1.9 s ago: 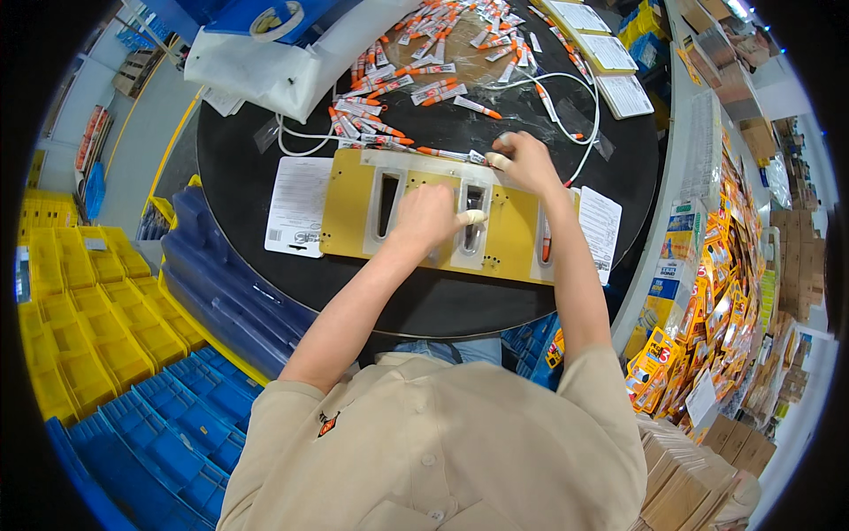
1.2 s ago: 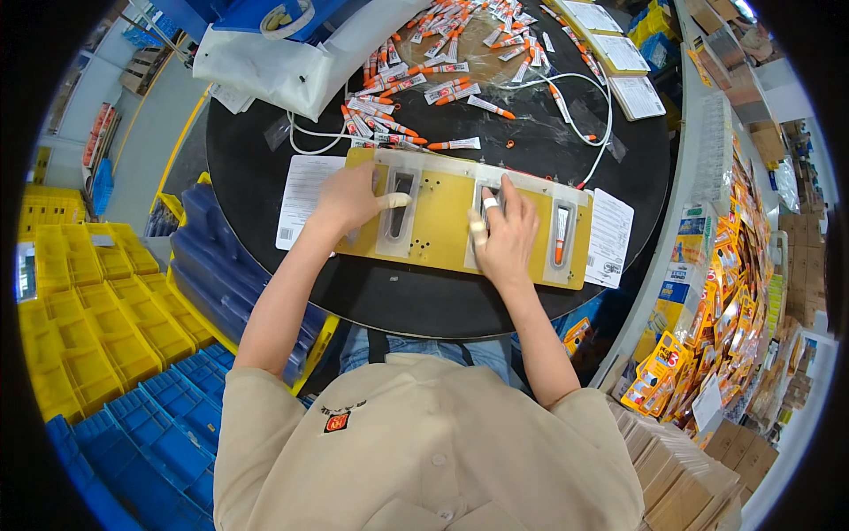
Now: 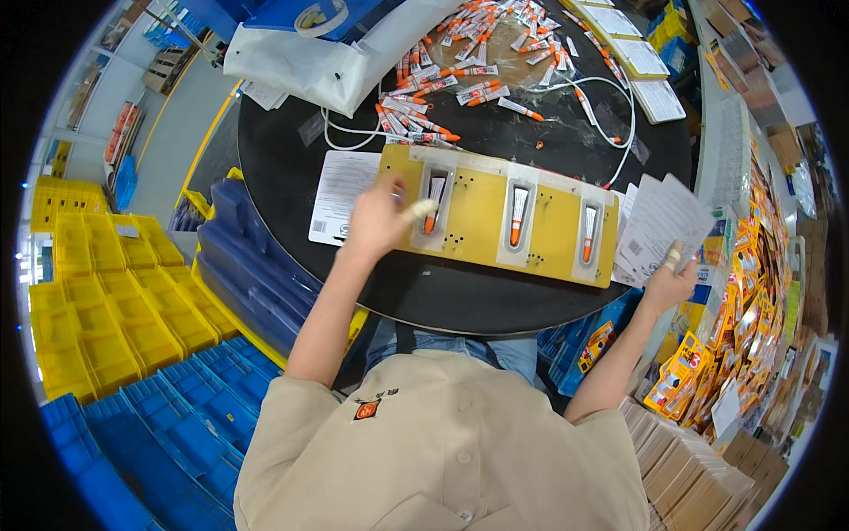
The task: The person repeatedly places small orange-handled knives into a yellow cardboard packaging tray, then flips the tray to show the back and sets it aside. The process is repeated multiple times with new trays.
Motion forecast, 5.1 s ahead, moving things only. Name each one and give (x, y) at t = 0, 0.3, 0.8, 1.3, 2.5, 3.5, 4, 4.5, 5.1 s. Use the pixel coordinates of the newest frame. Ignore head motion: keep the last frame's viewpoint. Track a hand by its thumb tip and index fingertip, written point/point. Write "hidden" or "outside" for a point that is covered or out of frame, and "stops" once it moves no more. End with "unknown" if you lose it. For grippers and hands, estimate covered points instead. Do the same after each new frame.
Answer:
yellow three-slot tray: (618, 29) (618, 29) (618, 29) (618, 29) (493, 225) stops
stack of clear plastic blisters: hidden hidden hidden hidden (322, 235) (546, 238) (574, 236) (503, 225) (435, 217)
bunch of yellow carded glue packs: hidden hidden hidden hidden (494, 236) (658, 155) hidden hidden hidden
orange-capped glue tube: hidden hidden hidden hidden hidden hidden (581, 87) (590, 234) (587, 235)
white printed backing card: (344, 198) (344, 199) (411, 206) (406, 207) hidden hidden hidden hidden hidden
white printed backing card: (647, 234) (504, 233) (487, 227) (487, 227) hidden hidden hidden hidden hidden
white printed backing card: (670, 228) (538, 227) (565, 246) (561, 243) hidden hidden hidden hidden hidden
left hand: (422, 205)/(387, 180) (326, 197)/(313, 184) (399, 215)/(391, 175) (412, 232)/(413, 184) (329, 216)/(330, 211) (563, 241)/(555, 218) (583, 244)/(557, 219) (517, 222)/(492, 206) (447, 203)/(424, 195)
right hand: (669, 243)/(677, 248) (553, 226)/(561, 224) (580, 252)/(592, 228) (667, 236)/(657, 249) (571, 306)/(581, 310) (666, 190)/(668, 192) (578, 96)/(578, 84) (591, 217)/(587, 207) (537, 123)/(544, 117)

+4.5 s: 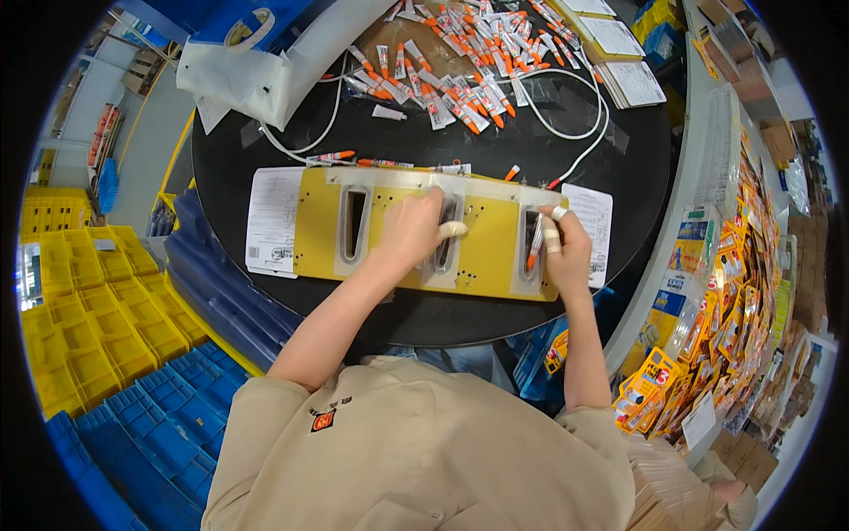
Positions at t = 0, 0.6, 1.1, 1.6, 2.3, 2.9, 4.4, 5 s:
round black turntable: (432, 137) (432, 137) (432, 137) (432, 137) (432, 137) (432, 137) (431, 118) (428, 116)
yellow three-slot tray: (431, 234) (431, 234) (431, 234) (431, 234) (431, 234) (431, 234) (323, 217) (232, 107)
yellow three-slot tray: (592, 19) (592, 19) (592, 19) (592, 19) (592, 19) (592, 19) (615, 71) (538, 217)
stack of clear plastic blisters: (442, 232) (369, 227) hidden hidden hidden hidden hidden (376, 295)
orange-capped glue tube: hidden (492, 115) (481, 194) (446, 232) (454, 229) (452, 228) hidden hidden
orange-capped glue tube: hidden hidden hidden (428, 113) (350, 223) (350, 223) hidden hidden
white printed backing card: hidden hidden hidden hidden (589, 249) (481, 266) (303, 217) hidden
white printed backing card: (590, 235) (590, 235) (588, 236) (586, 236) (626, 230) (577, 233) (388, 269) hidden
left hand: (458, 229)/(430, 212) (380, 212)/(357, 205) (369, 208)/(340, 185) (421, 131)/(421, 121) (439, 237)/(452, 207) (442, 221)/(441, 177) (382, 258)/(402, 218) (382, 298)/(371, 275)
right hand: (543, 222)/(539, 211) (486, 117)/(495, 110) (490, 180)/(487, 176) (599, 215)/(614, 211) (635, 238)/(648, 244) (585, 251)/(591, 243) (564, 299)/(552, 305) (610, 261)/(616, 269)

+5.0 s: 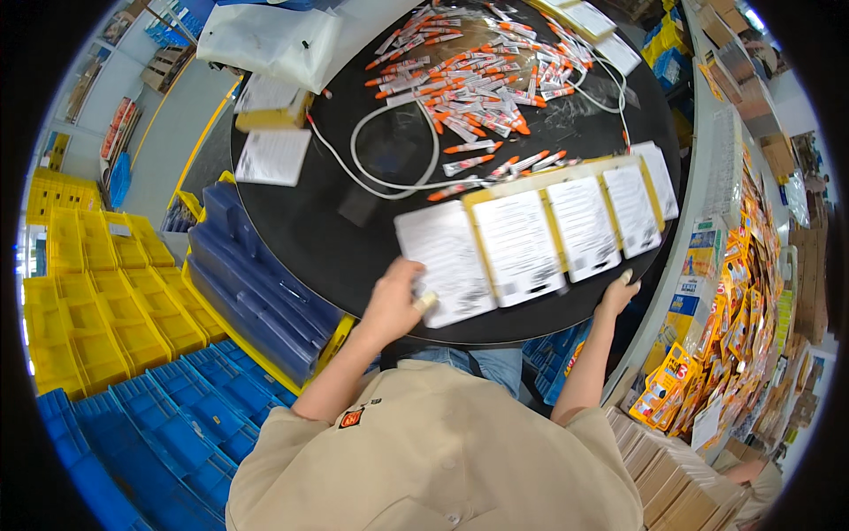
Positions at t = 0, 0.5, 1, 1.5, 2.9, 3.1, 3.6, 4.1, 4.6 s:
yellow three-slot tray: (573, 16) (604, 40) stops
yellow three-slot tray: (568, 228) (478, 230) stops
stack of clear plastic blisters: (424, 292) (312, 235) (293, 201) (570, 252) (486, 227) (434, 229) hidden hidden hidden
bunch of yellow carded glue packs: (584, 227) (584, 227) (429, 246) (742, 267) hidden hidden hidden hidden hidden
orange-capped glue tube: hidden hidden hidden hidden (476, 157) (526, 161) (501, 232) stops
orange-capped glue tube: hidden hidden hidden hidden hidden hidden (399, 138) (399, 139) (421, 218)
white printed backing card: (444, 263) (444, 263) (444, 263) (444, 263) (444, 263) (444, 263) (444, 263) (444, 263) (326, 218)
left hand: (431, 295)/(420, 273) (320, 213)/(314, 202) (312, 179)/(309, 177) (575, 259)/(570, 241) (504, 214)/(476, 205) (446, 206)/(442, 206) (411, 202)/(386, 188) (411, 124)/(406, 116) (376, 207)/(344, 184)
right hand: (629, 270)/(634, 279) (561, 308)/(601, 298) (442, 286)/(429, 267) (725, 254)/(725, 251) (480, 157)/(485, 153) (523, 154)/(519, 140) (576, 215)/(577, 198) (619, 244)/(641, 237) (626, 242)/(640, 242)

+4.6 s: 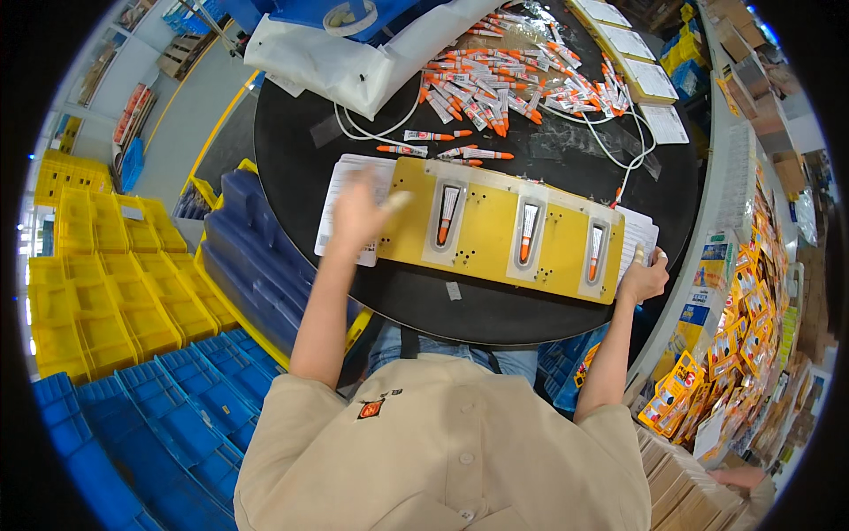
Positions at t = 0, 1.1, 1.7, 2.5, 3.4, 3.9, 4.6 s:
round black turntable: (478, 135) (478, 135) (486, 146) (471, 155) (484, 139) stops
yellow three-slot tray: (629, 46) (629, 46) (629, 46) (632, 191) (498, 226) stops
yellow three-slot tray: hidden hidden hidden outside (645, 62) stops
yellow three-slot tray: (504, 228) (504, 228) (479, 231) (331, 107) hidden hidden hidden
stack of clear plastic blisters: hidden hidden hidden hidden (253, 210) (353, 209) (572, 254)
white printed backing card: hidden hidden hidden (622, 224) (622, 224) (428, 195) hidden
white printed backing card: hidden hidden hidden (650, 188) (650, 188) (396, 228) hidden
white printed backing card: hidden hidden hidden (670, 160) (571, 256) (390, 248) hidden
white printed backing card: (353, 210) (410, 218) (392, 204) (392, 204) hidden hidden hidden
white printed backing card: (634, 250) (482, 229) (457, 243) (318, 89) hidden hidden hidden
white printed backing card: (639, 247) (523, 236) (542, 265) (542, 265) hidden hidden hidden
left hand: (404, 202)/(371, 177) (408, 228)/(417, 186) (470, 258)/(485, 195) (278, 228)/(275, 214) (231, 194)/(240, 185) (353, 200)/(346, 164) (589, 253)/(564, 228)
right hand: (642, 250)/(656, 250) (551, 227)/(565, 209) (659, 250)/(672, 253) (632, 315)/(621, 308) (558, 299)/(574, 271) (431, 258)/(415, 244) (591, 127)/(593, 124)

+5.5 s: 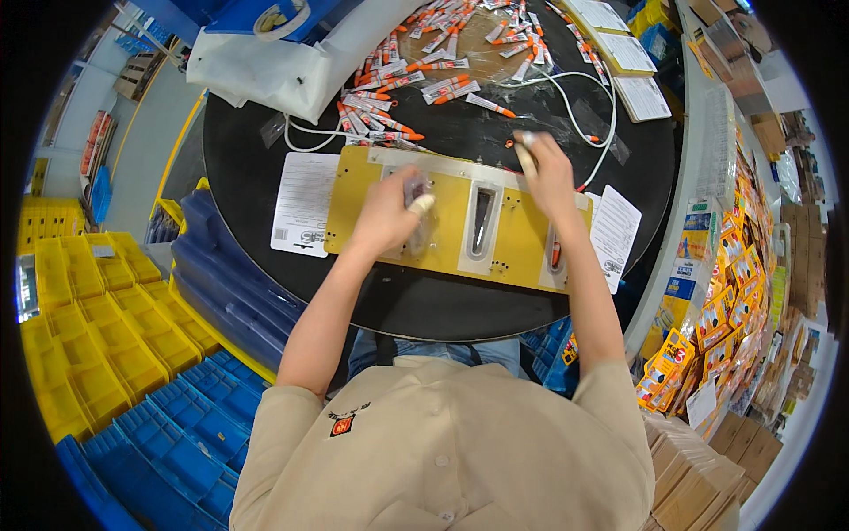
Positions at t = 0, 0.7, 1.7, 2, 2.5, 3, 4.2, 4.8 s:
round black turntable: (440, 130) (440, 130) (440, 130) (440, 130) (440, 130) (452, 116) (444, 122) (444, 122)
yellow three-slot tray: (459, 220) (459, 220) (459, 220) (459, 220) (459, 220) (430, 226) hidden hidden
stack of clear plastic blisters: (418, 215) hidden hidden hidden hidden hidden (291, 244) (313, 248)
orange-capped glue tube: (524, 153) (480, 222) (481, 221) hidden hidden hidden hidden hidden
orange-capped glue tube: hidden (382, 116) (393, 207) (393, 207) hidden hidden hidden hidden
white printed backing card: hidden hidden hidden hidden hidden hidden (378, 231) (378, 206)
white printed backing card: hidden hidden hidden hidden hidden hidden (467, 237) (353, 251)
white printed backing card: hidden hidden hidden hidden hidden hidden (547, 244) (347, 278)
white printed backing card: (304, 204) (304, 204) (308, 202) (311, 196) (368, 218) (342, 197) hidden hidden
white printed backing card: hidden hidden (546, 232) (449, 225) (452, 230) (452, 230) hidden hidden
white printed backing card: (614, 236) (614, 236) (586, 237) (486, 231) (533, 246) (489, 253) hidden hidden
left hand: (436, 199)/(419, 188) (384, 120)/(394, 110) (302, 204)/(280, 195) (274, 194)/(268, 189) (381, 245)/(388, 183) (348, 195)/(343, 158) (290, 213)/(295, 218) (295, 213)/(302, 211)
right hand: (519, 151)/(518, 140) (489, 206)/(502, 188) (598, 239)/(612, 234) (500, 221)/(524, 208) (567, 229)/(580, 209) (626, 262)/(609, 269) (547, 295)/(575, 284) (390, 282)/(369, 264)

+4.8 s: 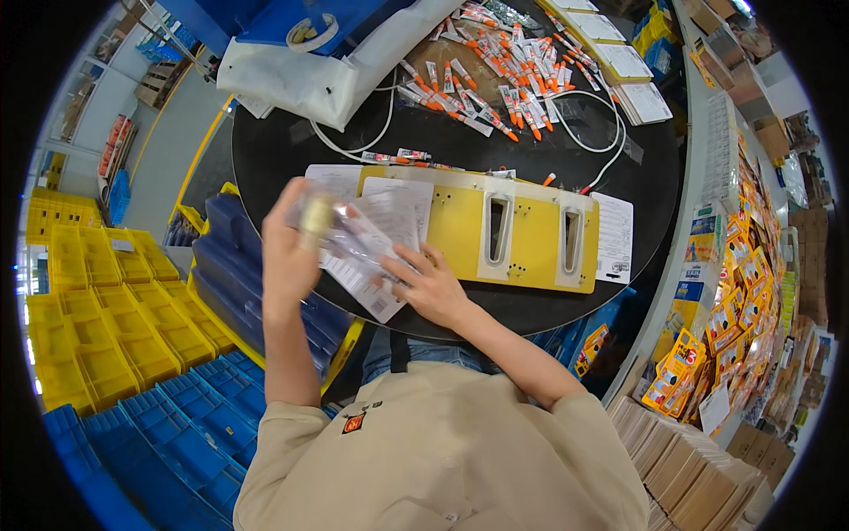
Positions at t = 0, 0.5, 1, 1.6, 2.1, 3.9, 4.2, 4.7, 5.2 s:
yellow three-slot tray: (478, 228) (478, 228) (478, 228) (478, 228) (478, 228) (478, 228) (478, 228) (468, 231) (362, 198)
yellow three-slot tray: (600, 35) (600, 35) (600, 35) (600, 35) (600, 35) (600, 35) (600, 35) (600, 35) (637, 98)
stack of clear plastic blisters: (342, 232) (563, 249) (553, 245) (491, 230) (416, 221) hidden hidden hidden hidden
orange-capped glue tube: hidden hidden (554, 122) (568, 243) (568, 243) (568, 243) hidden hidden hidden
orange-capped glue tube: hidden hidden hidden (555, 115) (519, 195) hidden hidden hidden hidden
white printed backing card: (329, 215) (329, 215) (329, 215) (329, 215) (329, 215) (332, 203) (387, 233) (384, 226) (293, 153)
white printed backing card: hidden hidden hidden hidden hidden (465, 241) (472, 242) (472, 242) (332, 189)
white printed backing card: (614, 238) (614, 238) (614, 238) (614, 238) (614, 238) (501, 235) (556, 251) (544, 251) (544, 251)
left hand: (328, 198)/(333, 200) (567, 258)/(562, 242) (564, 242)/(544, 221) (511, 229)/(475, 206) (434, 212)/(413, 204) (307, 213)/(300, 207) (367, 231)/(357, 203) (438, 242)/(433, 190) (389, 197)/(401, 160)
right hand: (409, 280)/(390, 261) (721, 203)/(718, 205) (545, 116)/(560, 98) (549, 125)/(552, 123) (524, 188)/(514, 176) (530, 220)/(543, 213) (568, 243)/(579, 219) (650, 229)/(654, 241) (553, 315)/(545, 324)

